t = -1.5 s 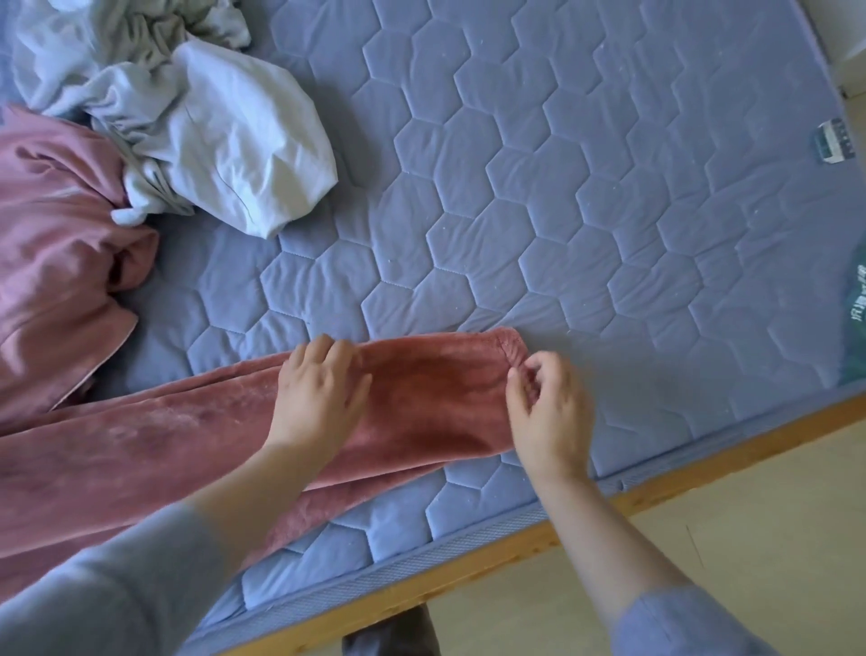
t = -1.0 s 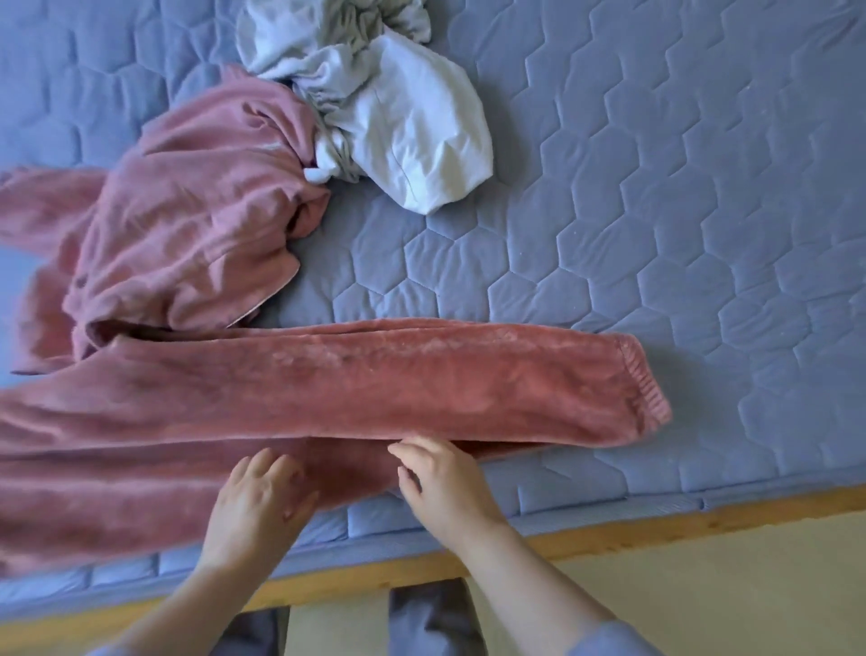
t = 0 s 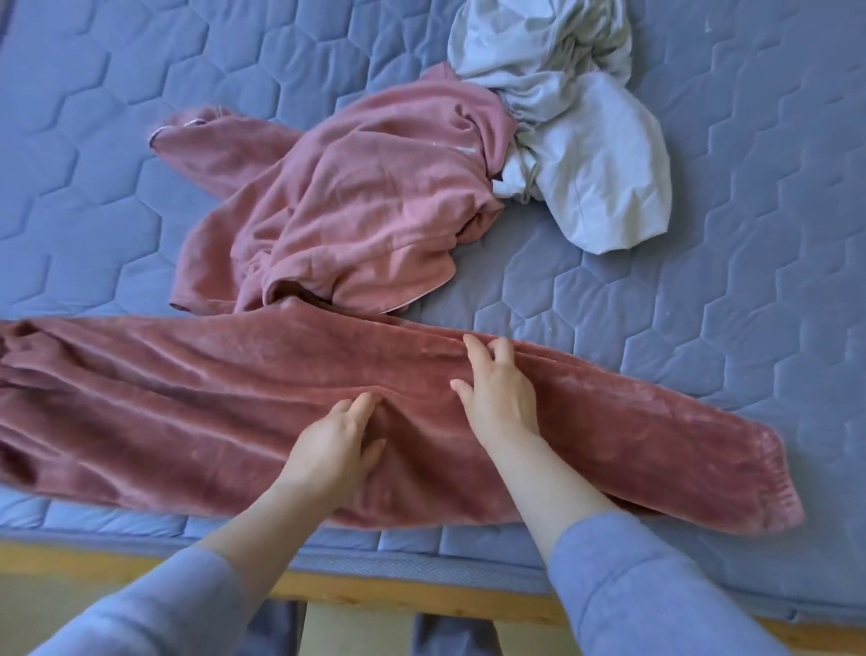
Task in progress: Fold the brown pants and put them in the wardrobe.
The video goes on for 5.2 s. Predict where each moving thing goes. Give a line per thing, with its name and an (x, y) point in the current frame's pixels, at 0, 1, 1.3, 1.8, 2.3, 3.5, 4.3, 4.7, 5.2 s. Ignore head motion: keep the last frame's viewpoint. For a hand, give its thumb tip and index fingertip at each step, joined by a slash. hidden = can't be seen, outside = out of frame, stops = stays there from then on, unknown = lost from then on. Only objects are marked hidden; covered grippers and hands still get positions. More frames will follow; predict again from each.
reddish-brown fleece pants: (379, 413) (336, 407) (317, 406) (301, 416) (416, 424) (495, 430) (537, 387) (636, 462) (654, 463)
left hand: (383, 439)/(377, 394) (87, 455)/(43, 462) (57, 437)/(62, 487) (11, 420)/outside (221, 431)/(214, 359) (451, 437)/(451, 418) (716, 437)/(697, 397) (744, 435)/(726, 416) (785, 396)/(793, 380)
right hand: (457, 377)/(468, 339) (202, 403)/(230, 366) (189, 411)/(255, 363) (199, 394)/(257, 364) (385, 397)/(378, 389) (518, 448)/(529, 443) (749, 505)/(766, 503) (763, 488)/(755, 495) (823, 481)/(855, 477)

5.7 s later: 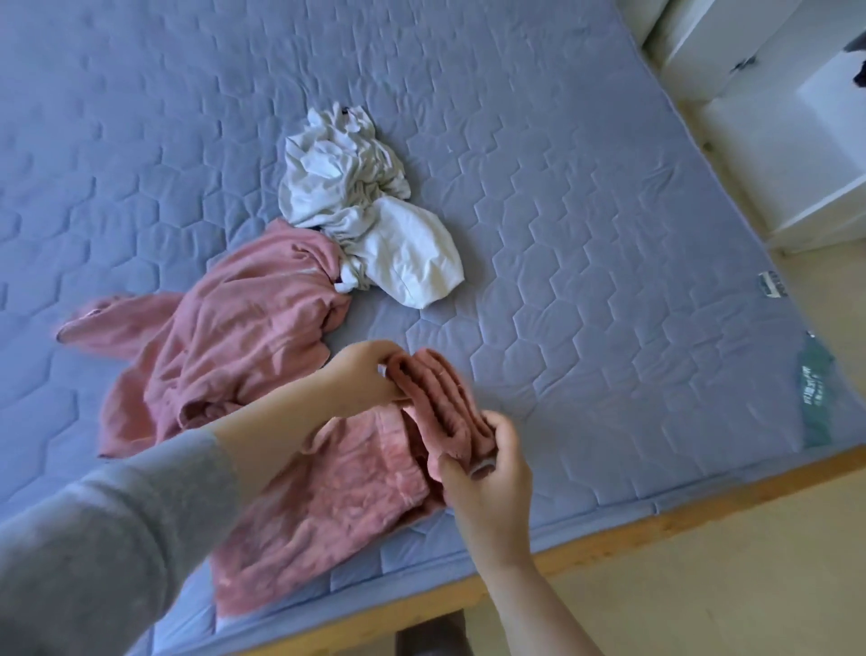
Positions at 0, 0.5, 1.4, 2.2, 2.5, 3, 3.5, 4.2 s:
reddish-brown fleece pants: (359, 480) (280, 496) (305, 485) (314, 488) (304, 481) (287, 381) hidden hidden
left hand: (407, 393)/(404, 381) (256, 428)/(270, 429) (244, 466)/(232, 482) (251, 494)/(220, 503) (227, 481)/(213, 482) (101, 346)/(113, 331) unknown
right hand: (439, 449)/(461, 423) (266, 543)/(276, 505) (273, 557)/(258, 515) (357, 486)/(406, 452) (368, 467)/(406, 435) (416, 385)/(486, 353) unknown

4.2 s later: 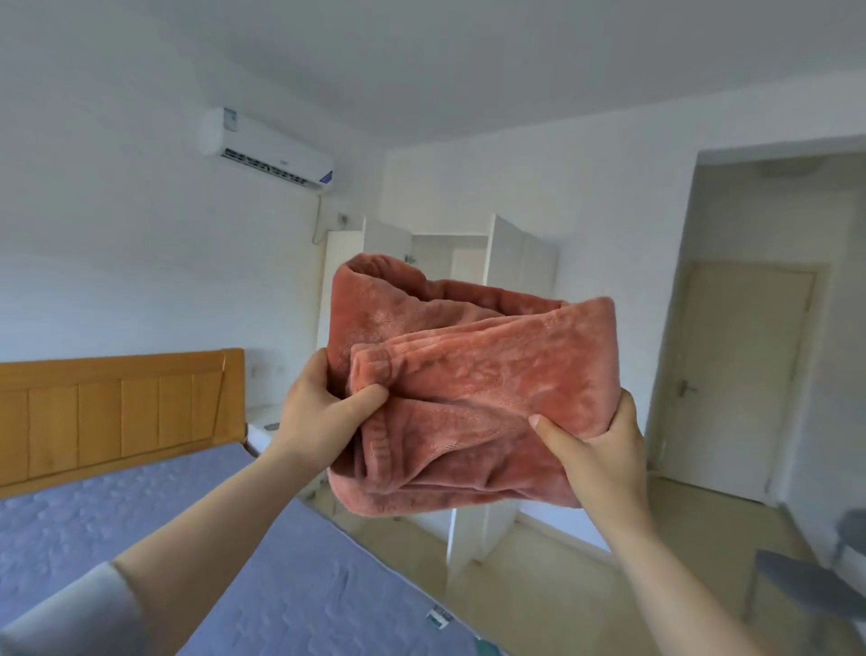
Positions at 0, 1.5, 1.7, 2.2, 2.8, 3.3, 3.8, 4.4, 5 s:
reddish-brown fleece pants: (471, 390) (667, 338) (669, 339) (650, 331) (631, 332) (572, 323) (518, 317) (473, 309) (417, 298)
left hand: (383, 390)/(364, 361) (625, 344)/(609, 327) (630, 344)/(616, 329) (620, 336)/(609, 323) (612, 338)/(600, 327) (560, 331)/(548, 322) (511, 324)/(502, 316) (470, 315)/(461, 308) (411, 305)/(403, 299)
right hand: (531, 415)/(581, 388) (703, 356)/(739, 340) (699, 356)/(732, 340) (673, 344)/(700, 331) (645, 342)/(663, 330) (582, 332)/(596, 320) (526, 324)/(533, 313) (476, 315)/(482, 304) (424, 303)/(429, 293)

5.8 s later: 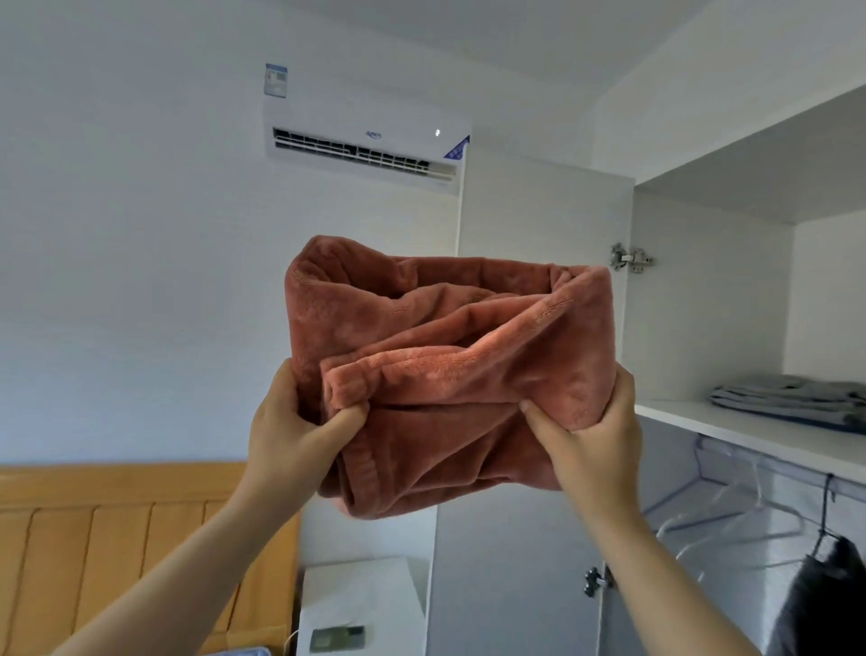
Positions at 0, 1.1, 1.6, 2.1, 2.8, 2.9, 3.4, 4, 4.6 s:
reddish-brown fleece pants: (449, 375) (779, 345) outside outside outside outside outside outside outside
left hand: (368, 408)/(340, 367) (707, 363)/(686, 333) (800, 348)/(790, 326) outside outside/(844, 364) (865, 386)/(863, 346) (854, 401)/outside outside outside
right hand: (520, 402)/(585, 358) outside outside outside (819, 434)/(862, 387) (831, 434)/(864, 399) outside outside outside

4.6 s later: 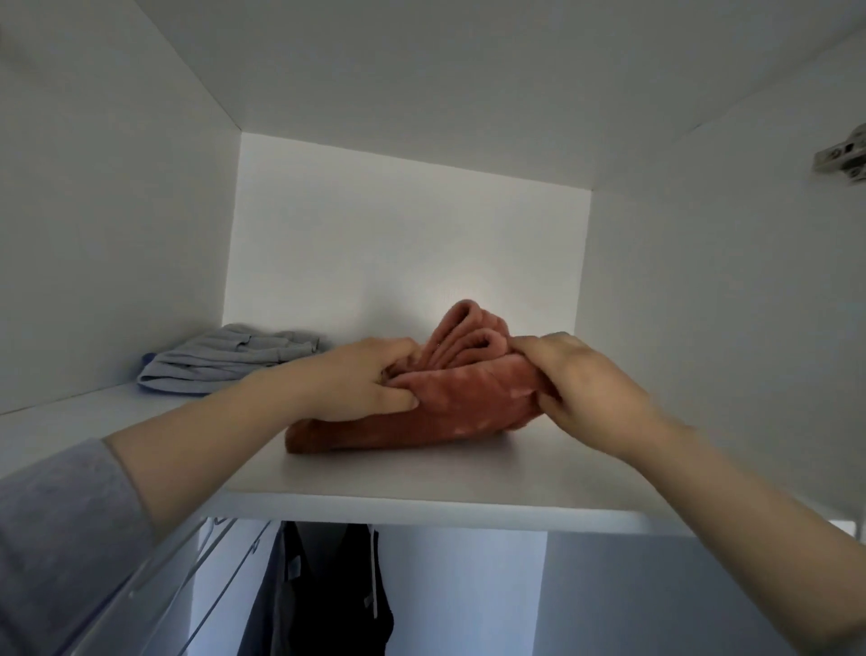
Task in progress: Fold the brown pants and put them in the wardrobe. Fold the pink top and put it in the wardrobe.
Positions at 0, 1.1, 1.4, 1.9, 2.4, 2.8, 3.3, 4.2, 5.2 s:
reddish-brown fleece pants: (447, 392) (416, 387) (412, 378) (406, 372) (412, 369) (432, 372) (432, 372) hidden hidden
left hand: (420, 402)/(423, 373) (392, 416)/(412, 361) (382, 400)/(399, 355) (377, 392)/(383, 356) (386, 386)/(396, 348) (440, 355)/(434, 342) (679, 357)/(673, 334) unknown
right hand: (543, 396)/(502, 358) (459, 420)/(455, 373) (443, 407)/(438, 360) (430, 398)/(429, 352) (440, 377)/(444, 351) (499, 345)/(509, 308) (800, 350)/(803, 314) unknown

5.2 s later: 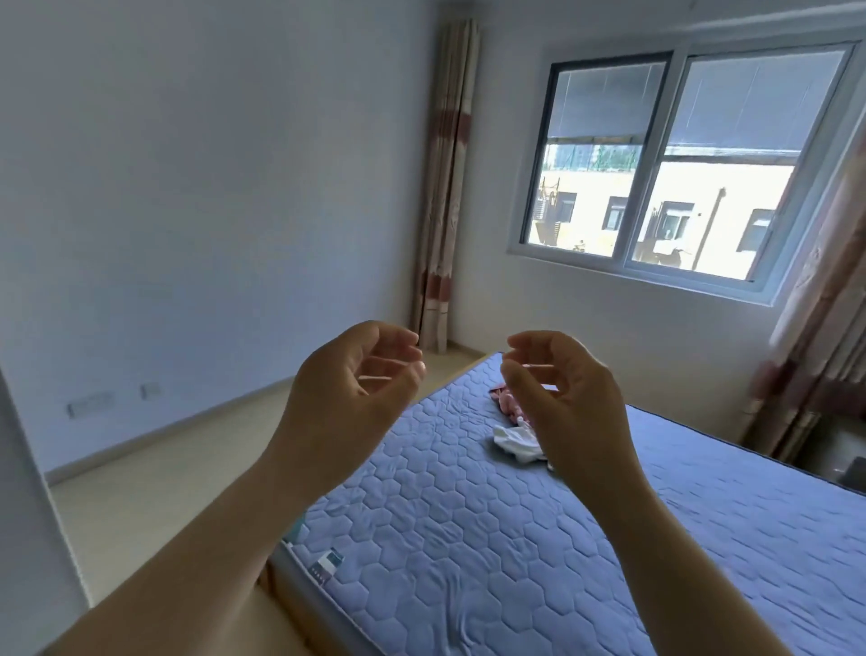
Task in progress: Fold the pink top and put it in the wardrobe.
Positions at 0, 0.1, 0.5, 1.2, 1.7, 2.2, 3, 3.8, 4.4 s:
left hand: (419, 363)/(422, 346) (427, 382)/(427, 367) (407, 382)/(405, 371) (381, 349)/(382, 343) (340, 336)/(341, 330) (296, 308)/(297, 304) (245, 281)/(247, 279) (291, 267)/(293, 264) (346, 258)/(347, 255)
right hand: (507, 360)/(508, 345) (504, 383)/(504, 369) (470, 394)/(470, 382) (427, 352)/(426, 343) (373, 339)/(371, 332) (320, 314)/(320, 309) (267, 292)/(268, 288) (306, 274)/(307, 271) (354, 268)/(356, 266)

